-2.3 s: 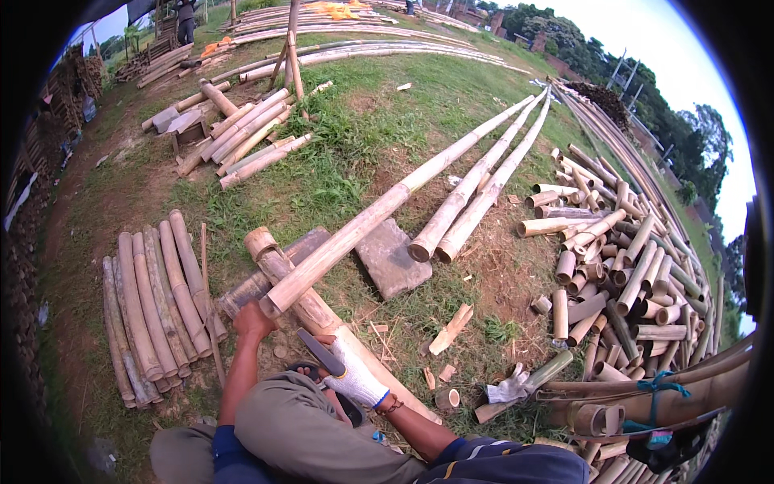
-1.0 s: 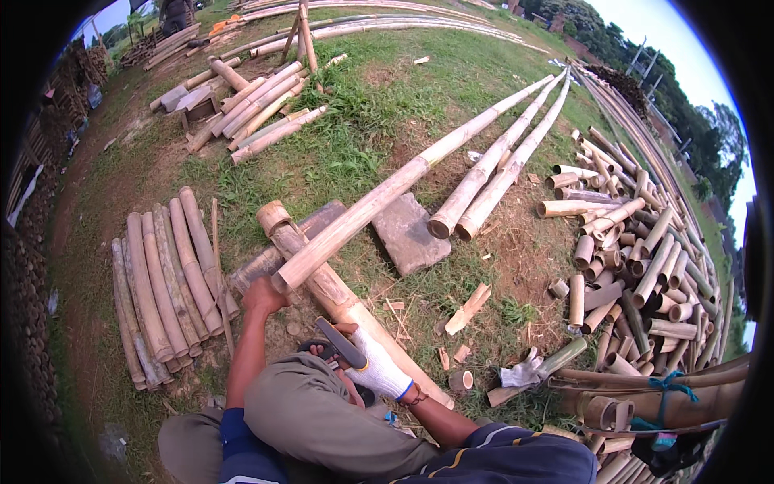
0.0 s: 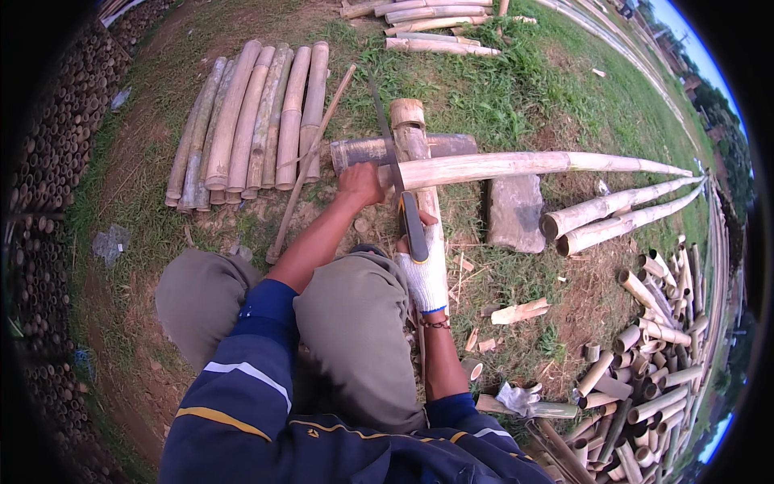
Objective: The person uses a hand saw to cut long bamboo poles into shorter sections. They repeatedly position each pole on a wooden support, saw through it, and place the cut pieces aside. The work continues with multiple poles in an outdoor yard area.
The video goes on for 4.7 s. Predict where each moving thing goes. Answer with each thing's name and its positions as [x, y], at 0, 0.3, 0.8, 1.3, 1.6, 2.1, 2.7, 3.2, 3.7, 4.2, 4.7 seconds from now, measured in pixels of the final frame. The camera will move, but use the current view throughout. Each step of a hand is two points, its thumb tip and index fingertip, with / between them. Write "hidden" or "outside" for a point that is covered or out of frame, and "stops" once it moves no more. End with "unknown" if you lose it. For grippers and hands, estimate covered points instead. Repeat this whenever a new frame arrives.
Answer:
hand saw: [397, 175] [399, 210] [399, 170] [403, 195] [407, 243] [398, 195] [397, 190] [400, 187] [409, 239] [403, 211] [422, 286]
left hand: [383, 199]/[372, 178] [377, 207]/[369, 183] [386, 209]/[376, 183] [387, 207]/[377, 183] [380, 210]/[371, 186] [384, 208]/[374, 183] [380, 210]/[371, 185] [384, 208]/[374, 181] [382, 216]/[372, 186] [384, 209]/[374, 188] [388, 210]/[377, 191]
right hand: [404, 241]/[416, 212] [408, 295]/[419, 265] [408, 238]/[421, 209] [414, 263]/[425, 234] [416, 329]/[429, 298] [408, 272]/[421, 243] [406, 264]/[419, 233] [410, 256]/[422, 227] [422, 323]/[433, 293] [420, 281]/[435, 242] [428, 382]/[446, 349]

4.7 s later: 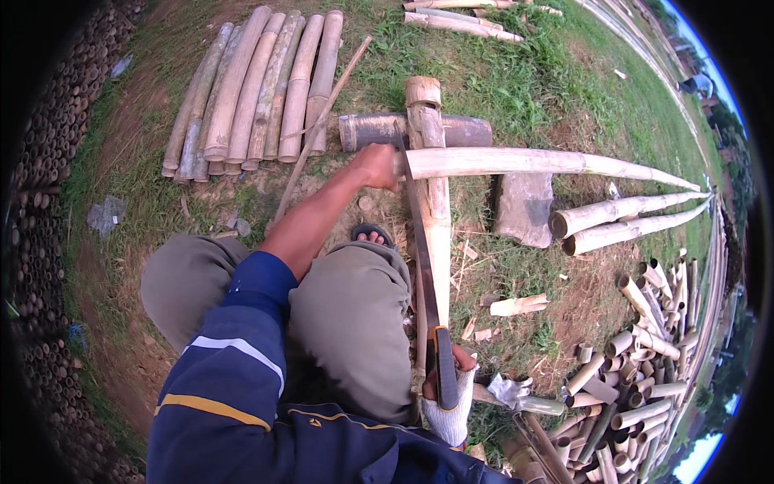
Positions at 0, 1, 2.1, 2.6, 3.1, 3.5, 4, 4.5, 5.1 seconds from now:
hand saw: [427, 272] [410, 180] [407, 171] [406, 176] [413, 193] [416, 262] [412, 223] [406, 176] [404, 155]
left hand: [395, 189]/[385, 167] [390, 187]/[387, 161] [386, 183]/[383, 153] [378, 172]/[376, 154] stops
right hand: [426, 371]/[447, 340] [416, 255]/[429, 227] [415, 247]/[434, 214] [412, 246]/[423, 206] [416, 267]/[434, 234] [418, 354]/[436, 319] [412, 305]/[430, 269] [400, 243]/[421, 208] [409, 223]/[421, 194]

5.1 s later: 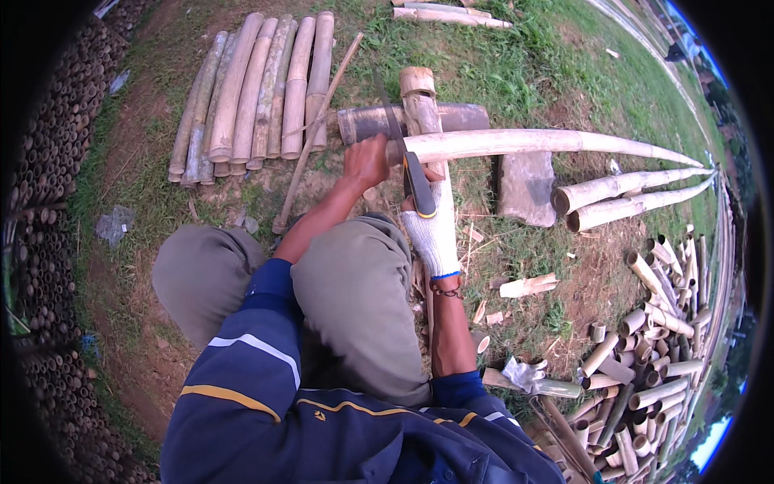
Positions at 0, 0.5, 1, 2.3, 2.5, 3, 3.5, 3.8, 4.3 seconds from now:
hand saw: [400, 143] [405, 159] [419, 235] [412, 218] [399, 144] [403, 182] [417, 249] [401, 147] [403, 181]
right hand: [410, 208]/[420, 179] [413, 226]/[425, 197] [426, 319]/[441, 285] [421, 296]/[432, 264] [404, 199]/[414, 172] [411, 242]/[422, 215] [419, 333]/[439, 298] [403, 204]/[415, 174] [407, 239]/[419, 210]

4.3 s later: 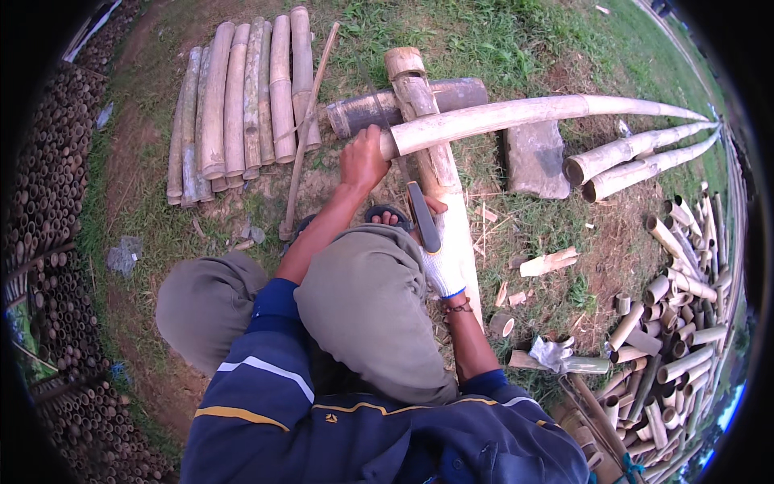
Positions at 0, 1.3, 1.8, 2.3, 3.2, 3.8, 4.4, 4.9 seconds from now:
hand saw: [405, 169] [408, 195] [412, 214] [402, 173] [405, 214] [526, 220] [502, 217] [499, 218]
long bamboo pole: [532, 110] [539, 114] [541, 108] [555, 121] [555, 121] [596, 108] [581, 112] [522, 108]
short bamboo end offcut: hidden [380, 147] [375, 145] [306, 147] hidden hidden hidden hidden
left hand: [387, 157]/[376, 137] [387, 158]/[374, 135] [383, 158]/[368, 135] [329, 145]/[311, 146] [355, 90]/[344, 74] [413, 155]/[400, 117] [375, 171]/[371, 134] [237, 227]/[247, 188]
right hand: [417, 230]/[426, 198] [413, 273]/[432, 240] [421, 298]/[436, 265] [404, 255]/[417, 223] [400, 249]/[405, 223] [484, 294]/[514, 279] [433, 293]/[463, 262] [434, 292]/[460, 259]

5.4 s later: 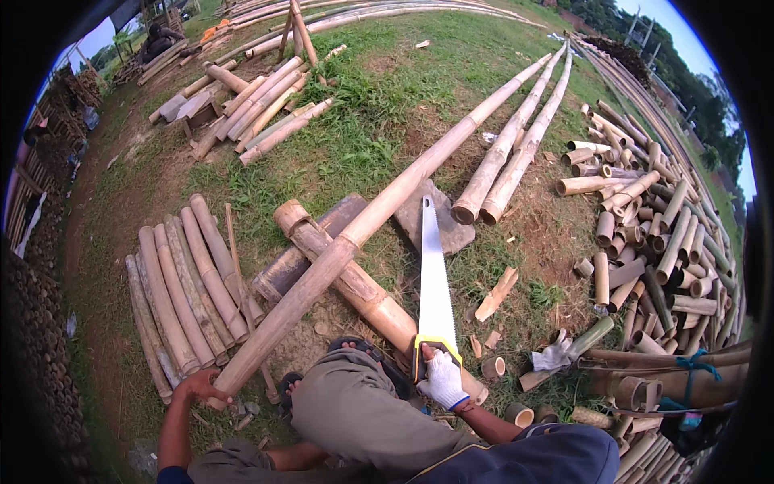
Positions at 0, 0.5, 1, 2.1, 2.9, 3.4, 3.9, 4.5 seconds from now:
hand saw: [435, 296] [446, 295] [447, 300] [448, 297] [444, 305] [442, 302] [471, 296] [391, 293]
long bamboo pole: [373, 218] [345, 253] stops
thin bamboo measuring stick: [243, 296] [243, 296] [249, 292] [261, 307] [286, 304] [288, 301] [249, 339] [246, 339]
left hand: [229, 403]/[221, 378] [246, 320]/[235, 306] [256, 311]/[250, 309] [264, 328]/[251, 315] [293, 313]/[274, 284] [314, 317]/[289, 269] [270, 352]/[250, 313] [297, 295]/[285, 283]
right hand: [422, 381]/[426, 342] [431, 377]/[437, 342] [435, 380]/[439, 343] [435, 374]/[439, 341] [424, 380]/[433, 344] [427, 378]/[432, 341] [486, 356]/[501, 333] [437, 362]/[444, 324]

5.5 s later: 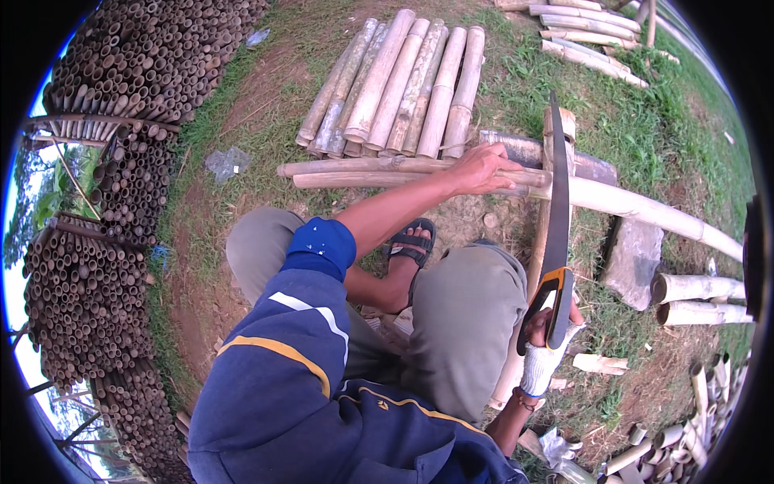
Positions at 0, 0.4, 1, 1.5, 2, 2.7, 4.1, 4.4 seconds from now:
hand saw: [558, 236] [550, 232] [542, 277] [546, 227] [548, 237] [552, 184] [535, 294] [557, 184]
long bamboo pole: [574, 191] [574, 191] [579, 192] [583, 191] [583, 190] [593, 195] [585, 191] [613, 200]
left hand: [515, 188]/[523, 169] [521, 186]/[525, 164] [511, 202]/[511, 158] [509, 200]/[509, 161] [511, 200]/[512, 160] [519, 172]/[504, 137] [489, 197]/[488, 164] [490, 194]/[491, 160]
right hand: [536, 318]/[562, 302] [526, 314]/[560, 286] [548, 336]/[536, 332] [522, 307]/[545, 281] [530, 316]/[555, 290] [540, 249]/[562, 223] [512, 371]/[529, 351] [537, 237]/[561, 208]

